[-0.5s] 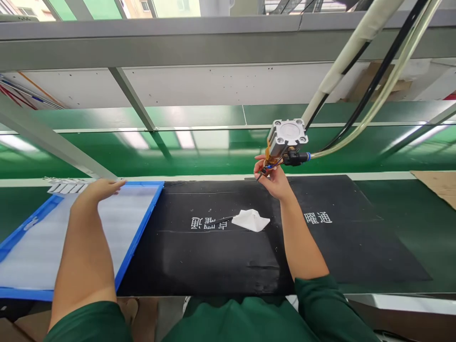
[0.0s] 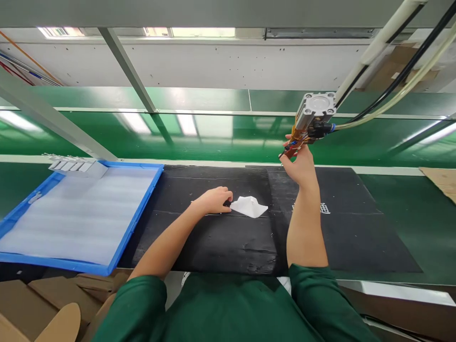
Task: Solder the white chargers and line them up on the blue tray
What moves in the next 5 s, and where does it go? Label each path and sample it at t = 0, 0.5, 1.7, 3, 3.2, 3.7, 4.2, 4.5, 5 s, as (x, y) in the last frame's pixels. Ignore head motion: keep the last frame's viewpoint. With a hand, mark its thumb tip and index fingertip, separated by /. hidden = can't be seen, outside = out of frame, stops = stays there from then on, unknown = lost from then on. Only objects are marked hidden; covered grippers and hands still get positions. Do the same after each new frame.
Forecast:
gold and silver dispensing gun: (303, 128) (329, 126) stops
left hand: (230, 209)/(231, 204) (225, 198)/(226, 196) (236, 198)/(238, 200) (237, 201)/(236, 202) stops
right hand: (281, 156)/(283, 146) (284, 170)/(292, 160) (241, 198)/(235, 190) (240, 200)/(231, 194) stops

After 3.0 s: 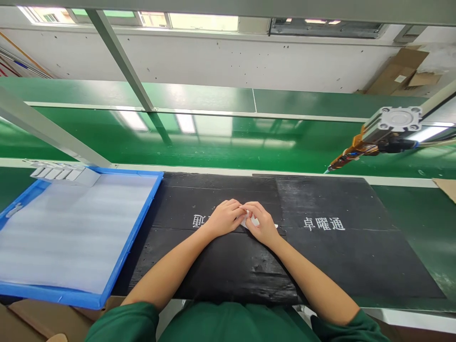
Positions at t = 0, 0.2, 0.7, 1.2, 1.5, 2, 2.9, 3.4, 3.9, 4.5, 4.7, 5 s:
white wiping cloth: (252, 221) (251, 221) (251, 220) (251, 221) (250, 222) (250, 222) (244, 221) (270, 230) (364, 254) (410, 247) (374, 194) (340, 231)
right hand: (249, 215)/(240, 209) (248, 215)/(240, 209) (248, 214)/(240, 208) (249, 215)/(239, 209) (251, 216)/(238, 210) (248, 216)/(238, 210) (248, 226)/(231, 208) (283, 234)/(276, 234) (362, 243)/(360, 246) (390, 203)/(402, 229) (380, 193)/(371, 201) (339, 201)/(337, 223)

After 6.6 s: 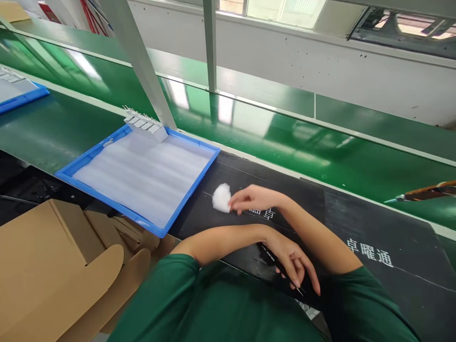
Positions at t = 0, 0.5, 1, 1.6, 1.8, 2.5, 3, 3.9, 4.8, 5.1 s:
white wiping cloth: (222, 198) (201, 202) (250, 158) (276, 186) (276, 186) (276, 186) (278, 183) (291, 156) (308, 203) (297, 163)
black tweezers: (281, 268) (271, 268) (273, 255) (273, 225) (272, 219) (279, 217) (285, 216) stops
left hand: (301, 291)/(314, 298) (293, 292)/(298, 300) (293, 275)/(300, 277) (284, 210)/(288, 208) (278, 201)/(282, 199) (284, 211)/(289, 209) (271, 190)/(271, 190) (298, 148)/(293, 150) (302, 187)/(304, 188) (301, 185)/(300, 187)
right hand: (236, 206)/(228, 205) (218, 206)/(207, 203) (255, 171)/(249, 161) (301, 209)/(302, 195) (299, 209)/(300, 195) (298, 212)/(298, 195) (299, 211)/(295, 197) (301, 210)/(298, 195) (334, 203)/(336, 193) (330, 203)/(331, 193)

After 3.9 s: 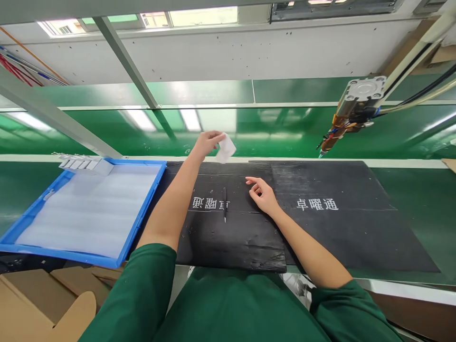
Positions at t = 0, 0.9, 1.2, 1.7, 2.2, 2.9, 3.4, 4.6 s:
white wiping cloth: (225, 148) (256, 183) (229, 153) (247, 170) (254, 188) (209, 221) (200, 222) (181, 211)
left hand: (227, 139)/(226, 142) (245, 172)/(249, 172) (241, 171)/(242, 173) (237, 167)/(239, 167) (233, 190)/(228, 183) (213, 194)/(215, 182) (200, 189)/(206, 179) (163, 172)/(162, 170)
right hand: (251, 193)/(244, 180) (276, 175)/(277, 167) (273, 176)/(273, 168) (271, 177)/(270, 169) (250, 191)/(247, 193) (226, 221)/(223, 226) (213, 217)/(208, 224) (187, 218)/(181, 222)

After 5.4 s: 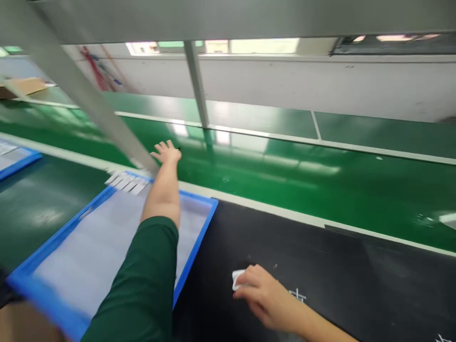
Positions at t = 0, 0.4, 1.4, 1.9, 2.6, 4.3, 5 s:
white wiping cloth: (238, 279) (240, 274) (326, 319) (276, 264) (237, 216) (323, 308) (323, 308)
black tweezers: (234, 182) (208, 137) hidden hidden hidden (258, 295) (258, 295)
white charger with open casing: (449, 221) (449, 221) (449, 221) (449, 221) (449, 221) (310, 188) (349, 286)
left hand: (178, 154)/(169, 146) (201, 143)/(200, 145) (294, 292)/(298, 272) (331, 331)/(309, 314) (318, 333)/(321, 318) outside (335, 307)/(337, 283)
right hand: (248, 295)/(233, 299) (242, 298)/(230, 295) (300, 306)/(276, 289) (281, 249)/(270, 245) (242, 216)/(233, 215) (315, 199)/(316, 183) (340, 303)/(338, 272)

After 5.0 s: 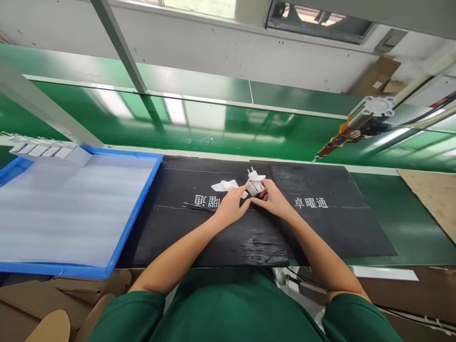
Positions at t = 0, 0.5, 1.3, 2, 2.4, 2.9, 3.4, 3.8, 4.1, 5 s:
gold and silver dispensing gun: (352, 126) (352, 126) (352, 126) (352, 126) (342, 126) (299, 144) (300, 154) (303, 155) (300, 159) (296, 174)
white charger with open casing: (255, 186) (252, 198) (252, 195) (239, 189) (241, 189) (237, 182) stops
left hand: (248, 200)/(251, 188) (257, 208)/(254, 190) (247, 194)/(251, 191) (251, 194)/(247, 180) (249, 191)/(246, 186) (244, 186)/(239, 181) (247, 186)/(242, 180) (247, 187)/(241, 183) (248, 188)/(242, 185) (245, 189)/(239, 182)
right hand: (251, 198)/(253, 183) (252, 209)/(251, 190) (249, 205)/(257, 188) (325, 166)/(351, 151) (305, 148)/(310, 140) (258, 178)/(261, 155) (254, 185)/(258, 161) (256, 183)/(258, 161) (255, 192)/(258, 163) (266, 200)/(259, 168)

